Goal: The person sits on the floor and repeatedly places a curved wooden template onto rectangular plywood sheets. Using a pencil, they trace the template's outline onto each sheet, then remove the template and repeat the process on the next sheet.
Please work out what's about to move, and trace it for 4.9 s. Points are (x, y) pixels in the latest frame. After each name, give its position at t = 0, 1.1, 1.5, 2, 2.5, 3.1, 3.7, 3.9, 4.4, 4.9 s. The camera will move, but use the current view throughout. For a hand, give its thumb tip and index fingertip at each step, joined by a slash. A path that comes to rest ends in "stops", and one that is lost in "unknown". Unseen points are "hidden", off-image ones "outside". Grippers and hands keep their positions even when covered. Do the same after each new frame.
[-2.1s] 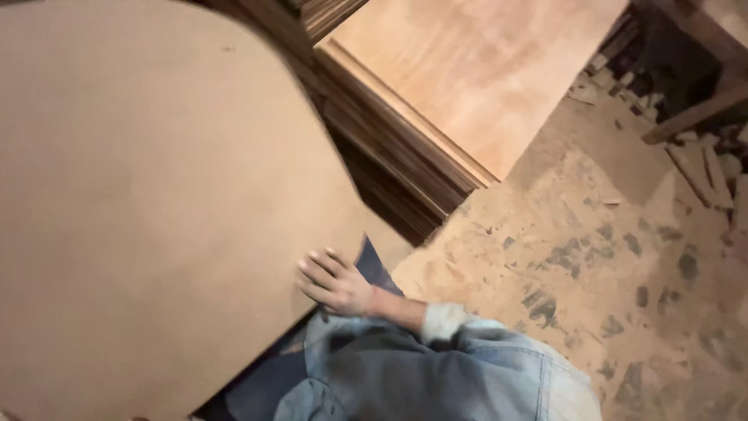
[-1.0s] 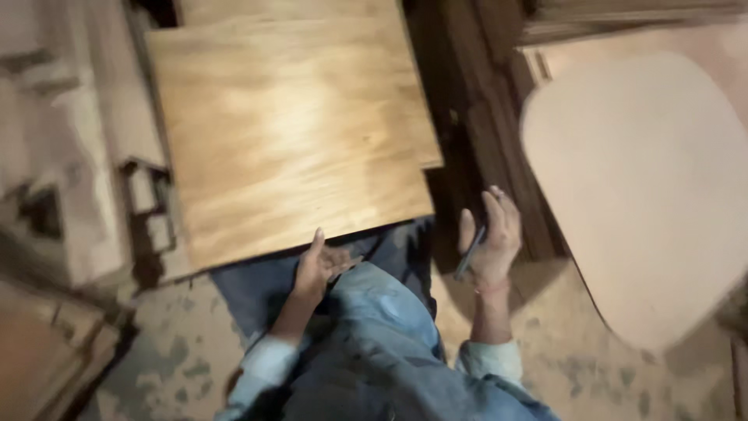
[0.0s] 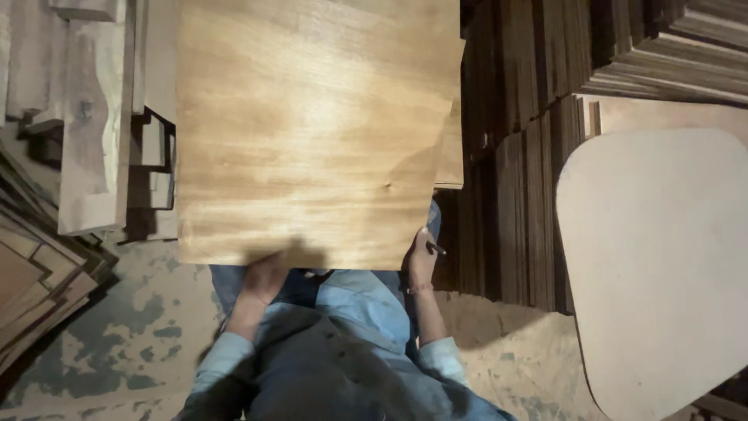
rounded wooden template: (666, 263) (666, 263) (666, 263) (666, 263) (666, 263) (641, 273) (414, 195) (356, 164) (361, 92) (361, 90)
rectangular plywood sheet: (313, 123) outside outside outside (19, 271) stops
rectangular plywood sheet: (451, 146) (451, 146) (451, 146) (451, 146) (451, 146) (451, 146) (451, 146) (451, 146) (451, 146) (246, 53)
dark pencil: (435, 247) (120, 270) (203, 287) (345, 265) (560, 262) (527, 293) (363, 302) (336, 255) (404, 184) (444, 177)
left hand: (292, 249)/(293, 238) outside outside outside (163, 193)/(124, 177) (303, 180)/(276, 158) (231, 190)/(223, 177) (201, 205)/(199, 193) (259, 157)/(229, 138) (276, 154)/(250, 138)
right hand: (423, 226)/(413, 226) (50, 265)/(46, 256) (175, 283)/(173, 268) (345, 245)/(347, 234) (547, 240)/(580, 249) (544, 280)/(550, 271) (362, 309)/(353, 288) (338, 266)/(324, 246) (397, 158)/(418, 137) (449, 158)/(470, 154)

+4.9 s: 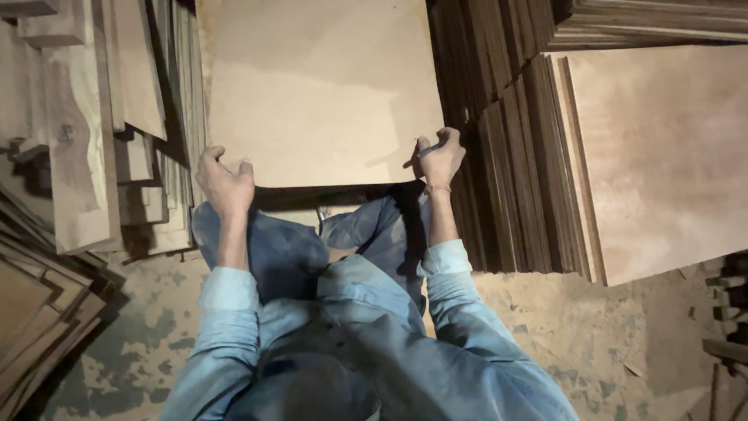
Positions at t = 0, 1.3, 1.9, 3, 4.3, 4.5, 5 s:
rounded wooden template: (321, 80) (295, 123) (300, 115) (312, 114) (305, 117) stops
rectangular plywood sheet: (205, 58) (405, 61) (406, 60) (415, 67) (408, 60) stops
dark pencil: (418, 157) (417, 228) (419, 224) (421, 227) (428, 197) (421, 189) (428, 191)
left hand: (246, 154)/(218, 140) (287, 238)/(241, 197) (282, 233)/(248, 195) (277, 234)/(250, 201) (232, 200)/(205, 178) (223, 192)/(198, 172) (224, 196)/(203, 182)
right hand: (421, 136)/(441, 130) (389, 228)/(418, 181) (390, 220)/(418, 177) (395, 219)/(418, 180) (412, 182)/(438, 156) (414, 171)/(438, 149) (413, 175)/(438, 156)

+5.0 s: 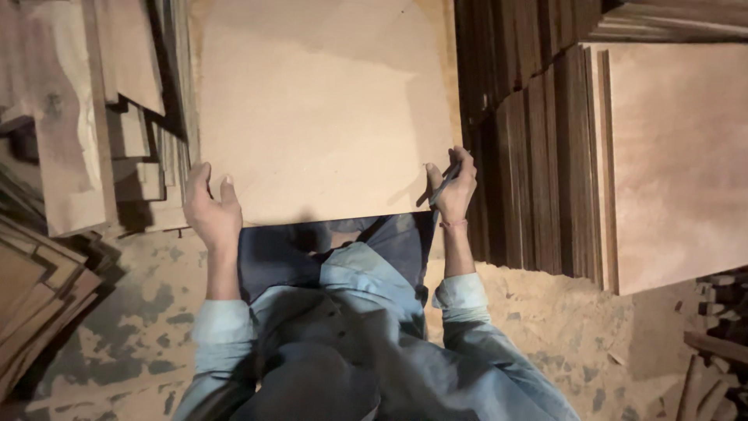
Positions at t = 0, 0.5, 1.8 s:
rounded wooden template: (325, 103) (336, 101) (360, 117)
rectangular plywood sheet: (439, 41) (456, 59) (453, 122)
dark pencil: (443, 185) (425, 212) (430, 221)
left hand: (230, 181)/(208, 166) (298, 223)/(264, 186) (314, 231)/(291, 200)
right hand: (429, 167)/(457, 149) (404, 212)/(439, 176) (416, 222)/(438, 191)

